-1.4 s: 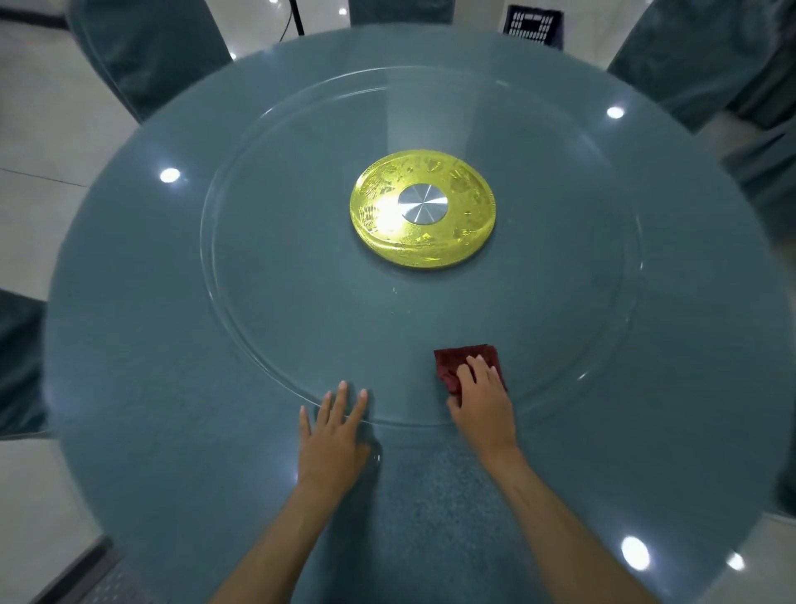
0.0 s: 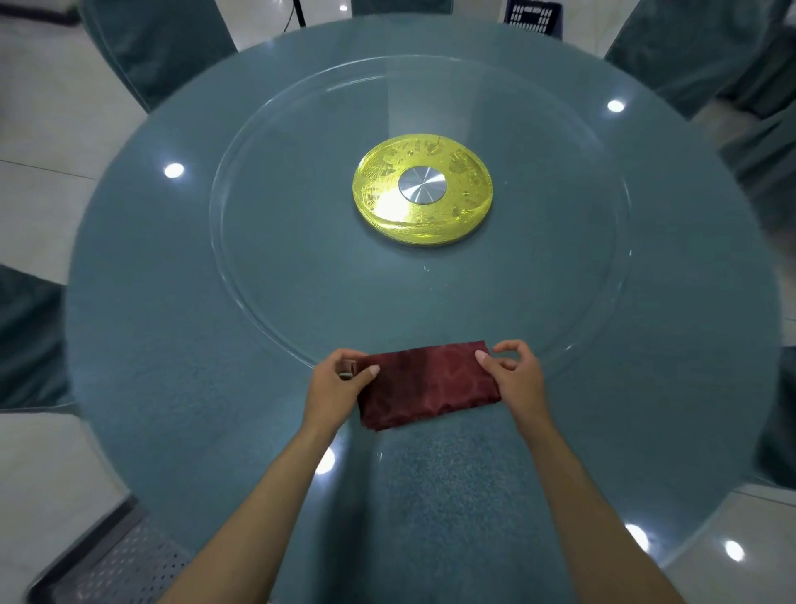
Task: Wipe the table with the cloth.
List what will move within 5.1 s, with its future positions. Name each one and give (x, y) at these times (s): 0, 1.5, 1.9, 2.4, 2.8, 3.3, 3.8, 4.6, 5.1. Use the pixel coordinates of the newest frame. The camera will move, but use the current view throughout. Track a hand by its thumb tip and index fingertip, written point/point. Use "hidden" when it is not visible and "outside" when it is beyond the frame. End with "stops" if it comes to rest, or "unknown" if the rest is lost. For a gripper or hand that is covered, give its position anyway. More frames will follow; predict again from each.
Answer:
dark red cloth: (429, 385) (409, 365) (425, 360) (520, 303) (419, 316) (530, 285) (358, 348) (405, 325) (482, 272)
left hand: (376, 370)/(367, 363) (366, 360)/(360, 352) (386, 336)/(379, 339) (332, 312)/(336, 290) (320, 312)/(325, 288) (289, 307)/(298, 289) (290, 312)/(303, 294) (295, 325)/(311, 305) (281, 302)/(299, 276)
right hand: (478, 355)/(493, 355) (410, 379)/(416, 349) (411, 364)/(414, 341) (505, 297)/(521, 283) (399, 324)/(390, 305) (510, 277)/(517, 261) (342, 361)/(329, 347) (385, 331)/(375, 315) (504, 268)/(500, 274)

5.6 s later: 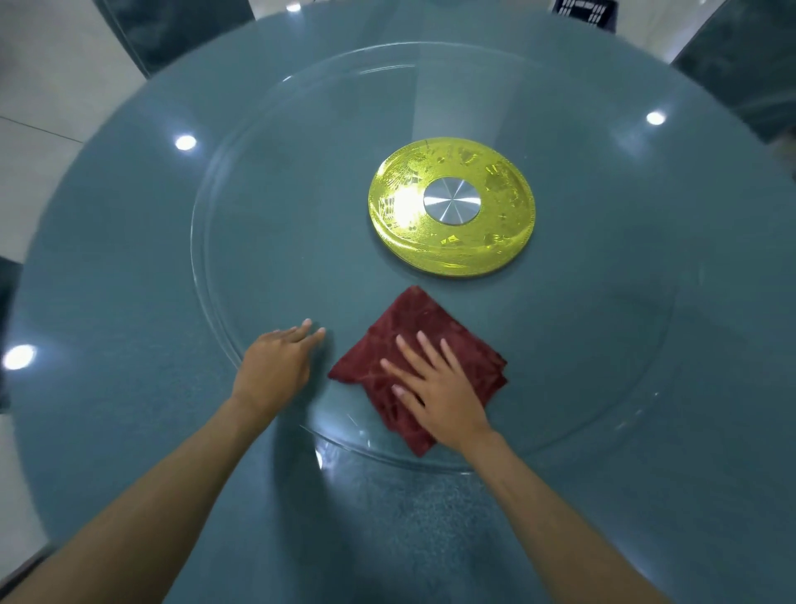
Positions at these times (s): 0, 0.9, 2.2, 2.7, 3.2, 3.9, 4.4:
dark red cloth: (419, 366) (420, 370) (455, 277) (357, 414) (474, 253) (443, 311) (402, 347)
left hand: (288, 373)/(310, 346) (315, 345)/(310, 349) (258, 374)/(263, 329) (257, 323)/(264, 294) (304, 359)/(291, 338) (289, 343)/(268, 320) (287, 330)/(286, 326)
right hand: (398, 384)/(388, 359) (399, 383)/(390, 349) (437, 284)/(436, 257) (341, 434)/(324, 401) (451, 252)/(457, 231) (424, 319)/(419, 289) (382, 358)/(374, 326)

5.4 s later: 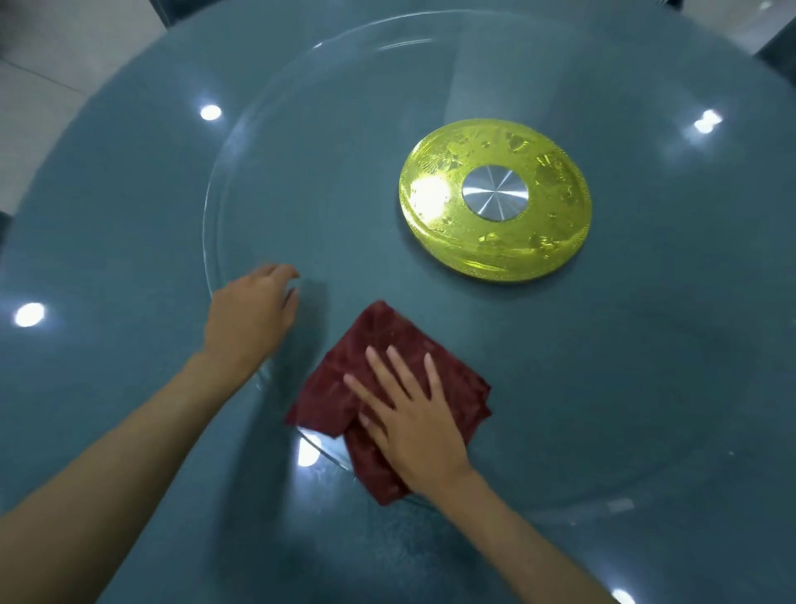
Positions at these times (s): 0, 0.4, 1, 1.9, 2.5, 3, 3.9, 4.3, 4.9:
dark red cloth: (391, 397) (467, 328) (388, 401) (387, 376) (551, 255) (362, 430) (361, 424) (498, 281) (340, 442)
left hand: (290, 291)/(287, 279) (298, 313)/(272, 291) (299, 282)/(300, 271) (309, 301)/(307, 297) (320, 335)/(306, 320) (294, 267)/(287, 251) (284, 290)/(281, 299) (301, 331)/(292, 311) (279, 298)/(277, 296)
right hand: (365, 412)/(353, 373) (446, 334)/(445, 298) (364, 420)/(349, 380) (365, 395)/(349, 359) (523, 244)/(531, 223) (342, 455)/(318, 419) (340, 443)/(321, 403) (476, 286)/(476, 257) (315, 471)/(295, 426)

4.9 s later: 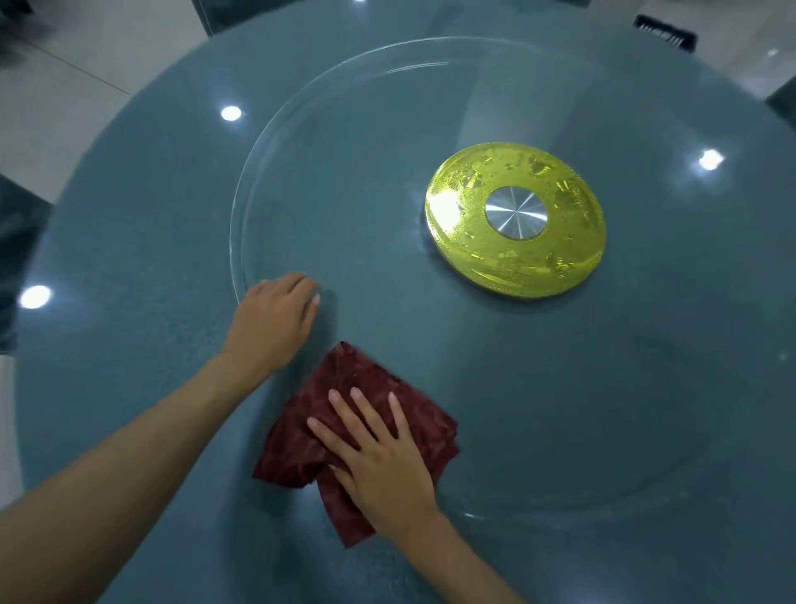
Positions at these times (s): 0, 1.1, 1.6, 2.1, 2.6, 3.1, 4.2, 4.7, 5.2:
dark red cloth: (358, 437) (399, 434) (507, 276) (432, 386) (501, 320) (464, 370) (468, 294) (587, 231) (416, 315)
left hand: (310, 295)/(307, 293) (309, 349)/(315, 340) (345, 358)/(332, 333) (350, 395)/(355, 380) (341, 335)/(332, 303) (352, 350)/(348, 344) (349, 258)/(346, 239) (365, 274)/(354, 253) (345, 269)/(360, 241)
right hand: (331, 463)/(317, 419) (363, 445)/(366, 401) (483, 273)/(491, 250) (404, 391)/(407, 353) (476, 322)/(481, 292) (435, 372)/(442, 334) (449, 295)/(448, 269) (560, 224)/(568, 218) (394, 322)/(389, 308)

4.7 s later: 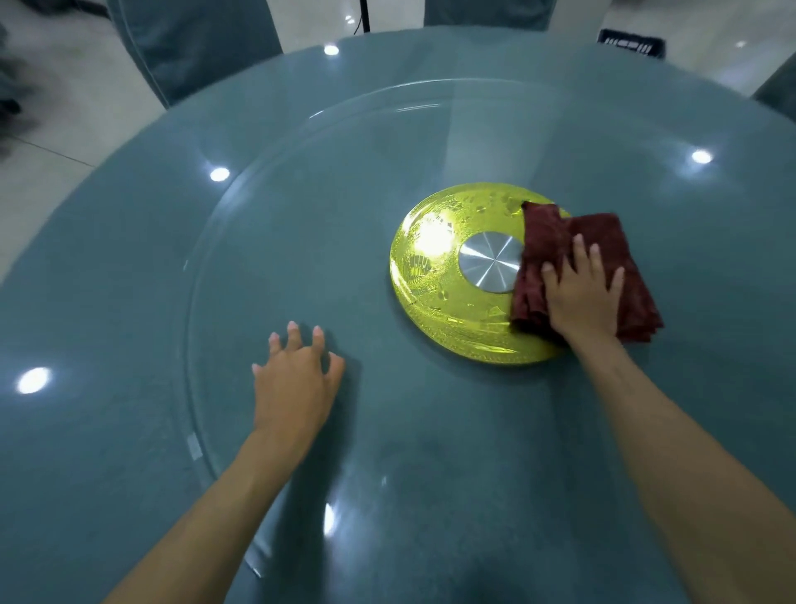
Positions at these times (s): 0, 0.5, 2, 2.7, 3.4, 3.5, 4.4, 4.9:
dark red cloth: (582, 274) (389, 406) (482, 261) (297, 544) outside outside outside outside
left hand: (325, 362)/(312, 335) (301, 358)/(317, 321) (287, 368)/(311, 328) (123, 583)/(151, 530) outside outside outside outside
right hand: (549, 270)/(557, 260) (362, 421)/(357, 399) (448, 265)/(458, 251) (256, 560)/(252, 507) outside outside outside outside

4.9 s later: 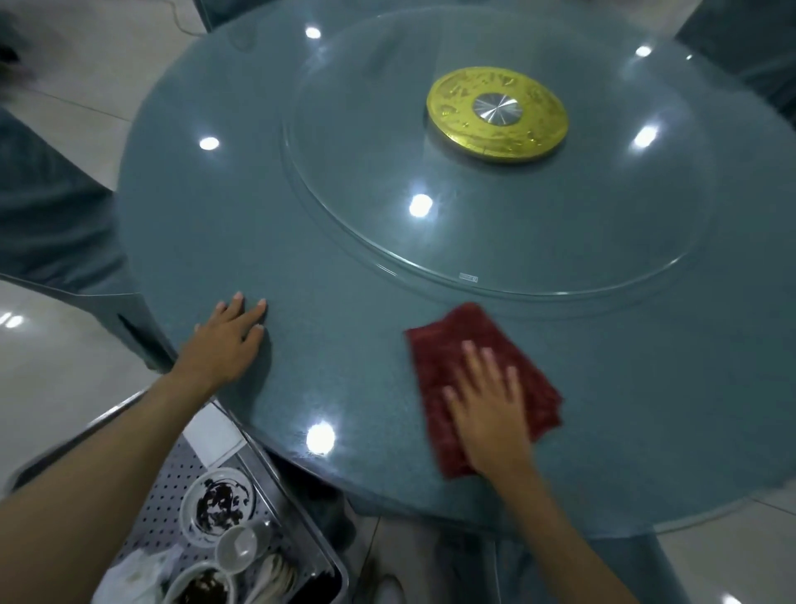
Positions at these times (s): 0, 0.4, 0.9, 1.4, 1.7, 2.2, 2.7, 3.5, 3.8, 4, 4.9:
dark red cloth: (481, 386) (565, 406) (386, 430) (608, 457) (305, 379) (481, 430) (368, 399) (381, 433) (322, 387) (188, 300) (317, 328)
left hand: (257, 328)/(260, 303) (254, 329)/(262, 302) (248, 323)/(260, 299) (251, 324)/(263, 299) (239, 319)/(258, 296) (218, 322)/(247, 301) (183, 322)/(216, 300) (181, 322)/(216, 301) (167, 299)/(186, 299) (139, 210)/(157, 203) (146, 200)/(171, 192)
right hand: (453, 393)/(457, 367) (531, 401)/(549, 390) (360, 431)/(371, 395) (569, 442)/(590, 436) (263, 377)/(284, 344) (445, 426)/(470, 408) (336, 383)/(372, 373) (348, 416)/(389, 410) (294, 363)/(334, 363) (163, 287)/(198, 273) (296, 303)/(331, 310)

